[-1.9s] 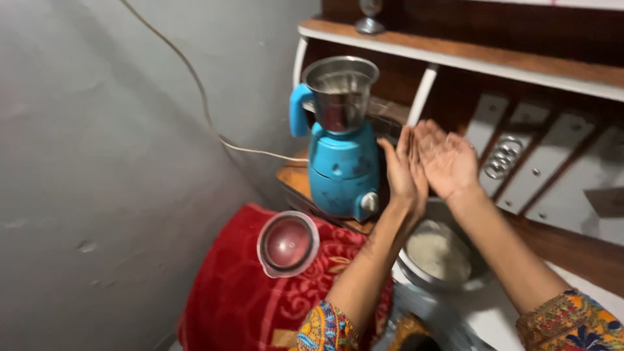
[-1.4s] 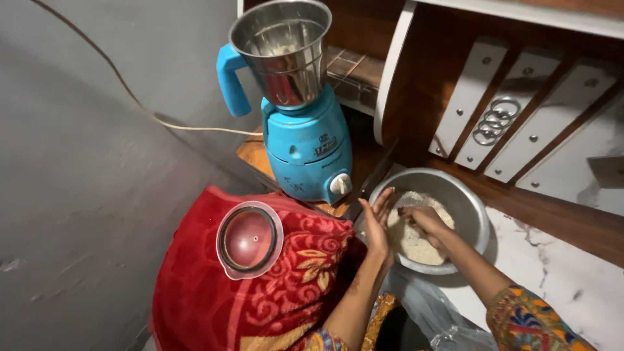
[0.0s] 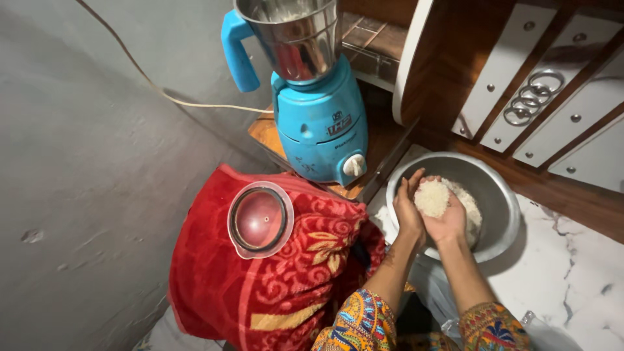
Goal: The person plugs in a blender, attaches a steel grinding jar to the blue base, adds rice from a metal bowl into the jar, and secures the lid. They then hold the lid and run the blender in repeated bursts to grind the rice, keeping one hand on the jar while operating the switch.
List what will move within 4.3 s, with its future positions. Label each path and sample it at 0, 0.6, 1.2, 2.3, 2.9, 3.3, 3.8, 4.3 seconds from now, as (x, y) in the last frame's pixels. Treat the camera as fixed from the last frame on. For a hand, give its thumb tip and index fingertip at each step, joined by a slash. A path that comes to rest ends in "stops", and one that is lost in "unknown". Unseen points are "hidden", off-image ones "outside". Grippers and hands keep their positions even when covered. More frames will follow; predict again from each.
handful of white rice: (431, 198) (447, 183) (456, 178) (383, 71) outside outside outside hidden
left hand: (404, 180)/(424, 171) (412, 171)/(432, 157) (420, 165)/(440, 151) (335, 63)/(357, 33) outside outside outside outside
right hand: (445, 189)/(439, 181) (467, 171)/(452, 154) (479, 170)/(463, 149) (401, 45)/(389, 36) outside outside outside outside

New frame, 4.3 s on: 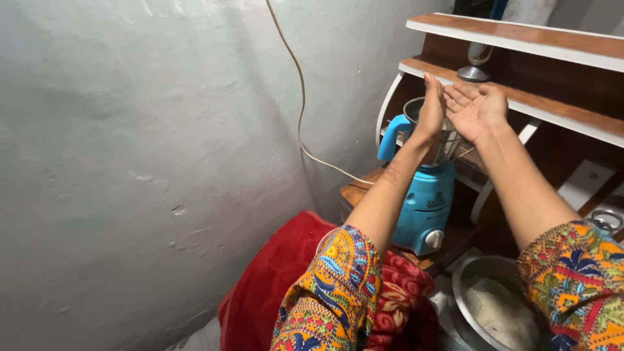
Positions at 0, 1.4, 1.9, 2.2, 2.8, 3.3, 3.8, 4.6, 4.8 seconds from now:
handful of white rice: hidden hidden hidden (488, 304) (520, 273) (503, 149) (449, 103) (450, 98) (449, 104)
left hand: (428, 79)/(446, 78) (449, 275)/(468, 279) (443, 276)/(461, 274) (454, 278)/(467, 271) (482, 255)/(502, 247) (459, 132)/(484, 118) (410, 76)/(430, 74) (398, 50)/(424, 59) (396, 46)/(424, 53)
right hand: (478, 87)/(453, 85) (498, 310)/(489, 308) (463, 302)/(449, 299) (499, 295)/(485, 289) (538, 267)/(525, 249) (522, 137)/(514, 123) (461, 92)/(454, 80) (462, 79)/(453, 78) (465, 80)/(460, 82)

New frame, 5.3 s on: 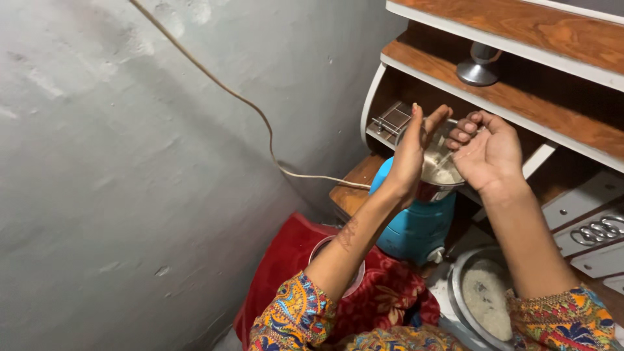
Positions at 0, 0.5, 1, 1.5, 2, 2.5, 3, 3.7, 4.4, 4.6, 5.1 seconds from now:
clear domed plastic lid: (343, 267) (343, 267) (343, 267) (343, 267) (343, 267) (339, 263) (338, 222) (408, 138) (447, 160) stops
left hand: (415, 106)/(446, 108) (401, 112)/(433, 107) (401, 117)/(421, 103) (360, 141)/(400, 120) (293, 233)/(326, 221) (307, 244)/(316, 241) (298, 206)/(305, 191) (342, 144)/(350, 110) (422, 183)/(410, 151) (420, 188)/(405, 147) (440, 195)/(405, 146)
right hand: (477, 114)/(476, 122) (466, 105)/(449, 116) (451, 117)/(441, 115) (425, 126)/(422, 113) (337, 237)/(335, 228) (347, 254)/(353, 240) (331, 214)/(343, 192) (424, 153)/(432, 134) (473, 198)/(466, 187) (468, 206)/(460, 192) (459, 238)/(468, 228)

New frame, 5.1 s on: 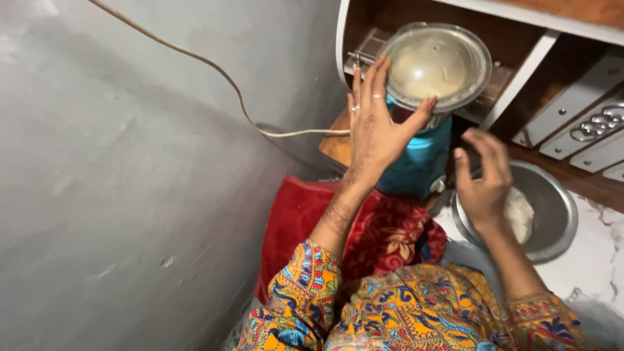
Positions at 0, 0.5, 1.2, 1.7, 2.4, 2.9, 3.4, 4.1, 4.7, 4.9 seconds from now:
clear domed plastic lid: (435, 66) (434, 67) (436, 70) (436, 71) (439, 71) (441, 70) (438, 70) (431, 68) (444, 73) (441, 79)
left hand: (433, 105)/(386, 58) (427, 105)/(380, 57) (426, 111)/(387, 54) (423, 109)/(387, 53) (429, 112)/(387, 54) (430, 110)/(388, 50) (429, 113)/(387, 52) (423, 110)/(377, 56) (431, 80)/(373, 39) (426, 80)/(369, 41)
right hand: (459, 151)/(467, 138) (438, 185)/(446, 184) (443, 185)/(444, 188) (437, 188)/(445, 188) (442, 186)/(450, 187) (443, 178)/(451, 182) (441, 193)/(454, 171) (443, 116)/(449, 98) (459, 161)/(460, 159) (429, 184)/(436, 183)

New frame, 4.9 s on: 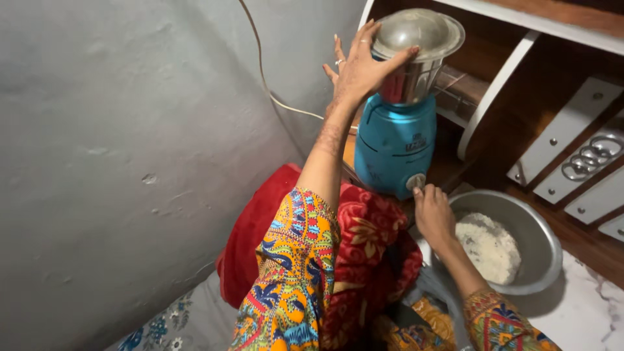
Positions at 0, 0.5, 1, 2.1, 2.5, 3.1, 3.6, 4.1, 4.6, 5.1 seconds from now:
left hand: (414, 57)/(375, 25) (415, 53)/(376, 18) (415, 53)/(376, 20) (421, 51)/(378, 19) (407, 45)/(379, 22) (386, 94)/(375, 56) (413, 95)/(394, 53) (422, 98)/(408, 52) (390, 96)/(375, 53) outside
right hand: (416, 190)/(425, 194) (421, 182)/(426, 189) (420, 183)/(427, 187) (424, 74)/(444, 36) (408, 73)/(408, 37) (387, 78)/(398, 36) (415, 97)/(416, 53) (422, 97)/(428, 52) (391, 98)/(396, 49) outside

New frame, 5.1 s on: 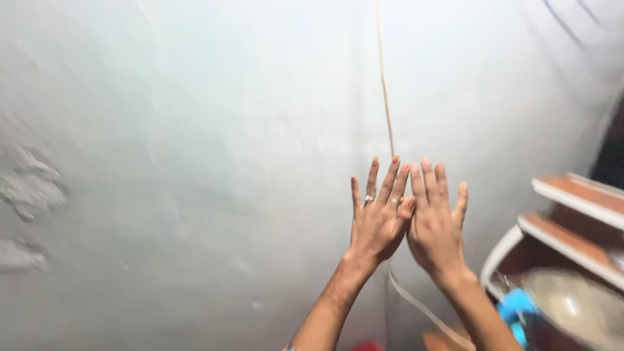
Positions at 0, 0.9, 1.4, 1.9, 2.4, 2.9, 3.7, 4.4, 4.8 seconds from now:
clear domed plastic lid: (575, 310) (575, 310) (575, 310) (575, 310) (575, 310) (575, 310) (575, 310) (589, 296) (586, 295)
left hand: (411, 201)/(406, 167) outside outside outside (410, 96)/(412, 56) (534, 310)/(537, 268) outside/(581, 303) (571, 342)/(586, 309) (566, 339)/(583, 306)
right hand: (410, 201)/(415, 167) outside outside outside (419, 82)/(444, 35) (556, 325)/(583, 285) outside outside outside

